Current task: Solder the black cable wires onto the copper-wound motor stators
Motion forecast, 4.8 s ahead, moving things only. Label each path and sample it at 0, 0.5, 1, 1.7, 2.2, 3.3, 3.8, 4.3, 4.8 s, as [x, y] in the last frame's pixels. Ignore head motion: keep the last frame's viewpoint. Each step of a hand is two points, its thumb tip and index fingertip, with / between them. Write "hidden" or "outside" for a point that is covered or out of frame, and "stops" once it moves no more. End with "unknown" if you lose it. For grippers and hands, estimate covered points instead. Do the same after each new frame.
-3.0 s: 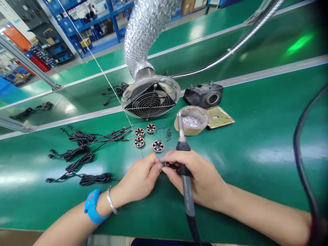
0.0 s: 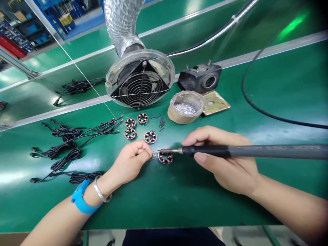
soldering iron: [225, 151] [222, 156] [227, 167] [186, 170] [183, 173] [183, 159] [228, 170] [226, 172] [235, 175]
right hand: [192, 148]/[189, 150] [191, 153]/[187, 154] [194, 161]/[185, 159] [165, 156]/[153, 154] [164, 160]/[151, 159] [163, 153]/[158, 148] [197, 166]/[182, 162] [194, 168]/[181, 165] [200, 168]/[186, 164]

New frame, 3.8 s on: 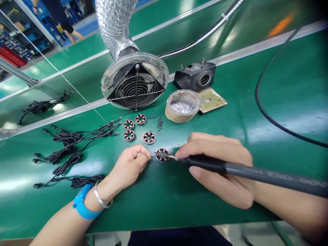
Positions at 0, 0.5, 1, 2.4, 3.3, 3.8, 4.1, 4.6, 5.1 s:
soldering iron: [223, 167] [221, 170] [229, 172] [180, 164] [179, 174] [179, 166] [179, 159] [229, 168] [230, 172]
bundled black cable: [86, 182] [87, 181] [87, 181] [84, 183] [79, 187] [84, 183] [85, 183] [86, 182] [87, 182]
left hand: [150, 155]/[149, 161] [151, 156]/[148, 161] [151, 156]/[148, 161] [153, 153]/[149, 164] [155, 158]/[151, 169] [153, 158]/[147, 167] [153, 155]/[148, 164] stops
right hand: [194, 165]/[178, 161] [191, 167]/[178, 164] [196, 166]/[182, 163] [162, 154]/[152, 152] [160, 162]/[151, 162] [163, 161]/[154, 157] [163, 157]/[154, 150] [194, 165]/[176, 159] [198, 168]/[181, 169]

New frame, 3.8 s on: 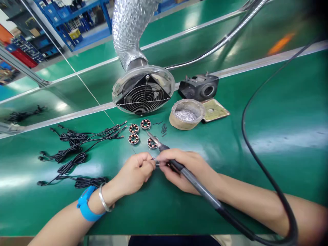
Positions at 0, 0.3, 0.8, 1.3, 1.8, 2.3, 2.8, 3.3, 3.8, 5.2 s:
soldering iron: [183, 171] [184, 164] [232, 175] [233, 179] [241, 179] [234, 150] [180, 164] [180, 167] [176, 170] [173, 168]
copper-wound motor stator: [164, 163] [163, 158] [165, 157] [165, 157] [165, 157] [165, 157] [165, 157] [165, 162] hidden [188, 200]
copper-wound motor stator: [153, 143] [153, 143] [153, 143] [153, 143] [153, 143] [153, 143] [153, 143] [153, 143] [153, 143] [157, 162]
bundled black cable: [90, 182] [92, 181] [95, 180] [97, 179] [97, 178] [96, 180] [93, 181] [92, 179] [91, 181] [115, 200]
right hand: [167, 165]/[159, 161] [167, 161]/[159, 154] [199, 170]/[182, 163] [202, 174]/[186, 173] [207, 169]/[193, 167] [202, 136]/[194, 123] [168, 161]/[161, 158] [167, 165]/[162, 161] [164, 165]/[157, 161] [161, 166]/[155, 157]

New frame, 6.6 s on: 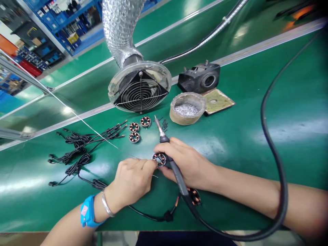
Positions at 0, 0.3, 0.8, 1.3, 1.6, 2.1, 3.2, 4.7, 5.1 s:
soldering iron: [174, 167] [175, 167] [181, 164] [181, 163] [176, 168] [176, 169] [177, 166] [195, 176] [195, 171]
bundled black cable: [78, 164] [78, 164] [78, 164] [78, 164] [78, 164] [78, 164] [78, 164] [96, 174] [97, 174]
left hand: [150, 167]/[154, 169] [144, 165]/[144, 173] [149, 155]/[143, 163] [147, 151]/[148, 159] [156, 160]/[149, 168] [152, 162]/[146, 168] [146, 172]/[147, 176] [157, 165]/[157, 181] [155, 158]/[157, 165]
right hand: [165, 163]/[156, 154] [165, 163]/[157, 155] [168, 164]/[159, 156] [172, 159]/[160, 151] [168, 168]/[155, 160] [167, 166]/[157, 160] [166, 165]/[158, 157] [168, 169]/[166, 166] [164, 164]/[170, 161]

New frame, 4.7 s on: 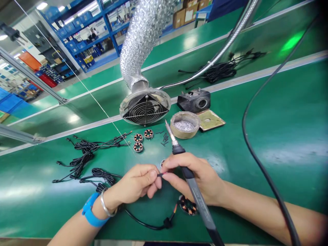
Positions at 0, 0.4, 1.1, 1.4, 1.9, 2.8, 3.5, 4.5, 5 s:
soldering iron: [190, 179] [190, 175] [188, 166] [184, 168] [206, 163] [208, 164] [211, 173] [184, 177] [179, 170]
left hand: [159, 170]/[159, 186] [158, 164]/[158, 172] [159, 167]/[158, 173] [161, 166]/[158, 174] [155, 164]/[154, 169] [154, 163]/[154, 170] [154, 163]/[153, 170] [160, 164]/[156, 174] [158, 165]/[155, 172]
right hand: [168, 173]/[166, 169] [165, 170]/[170, 166] [169, 160]/[165, 153] [166, 163]/[164, 157] [183, 158]/[171, 142] [187, 164]/[180, 164] [191, 171]/[180, 166] [168, 165]/[157, 165] [167, 164]/[157, 160]

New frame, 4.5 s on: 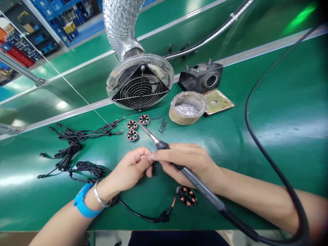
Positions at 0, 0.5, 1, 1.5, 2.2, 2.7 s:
soldering iron: [186, 172] [179, 163] [228, 169] [228, 168] [239, 175] hidden
right hand: [166, 157]/[153, 158] [165, 156]/[153, 152] [190, 161]/[173, 152] [196, 165]/[184, 166] [199, 165]/[186, 161] unknown

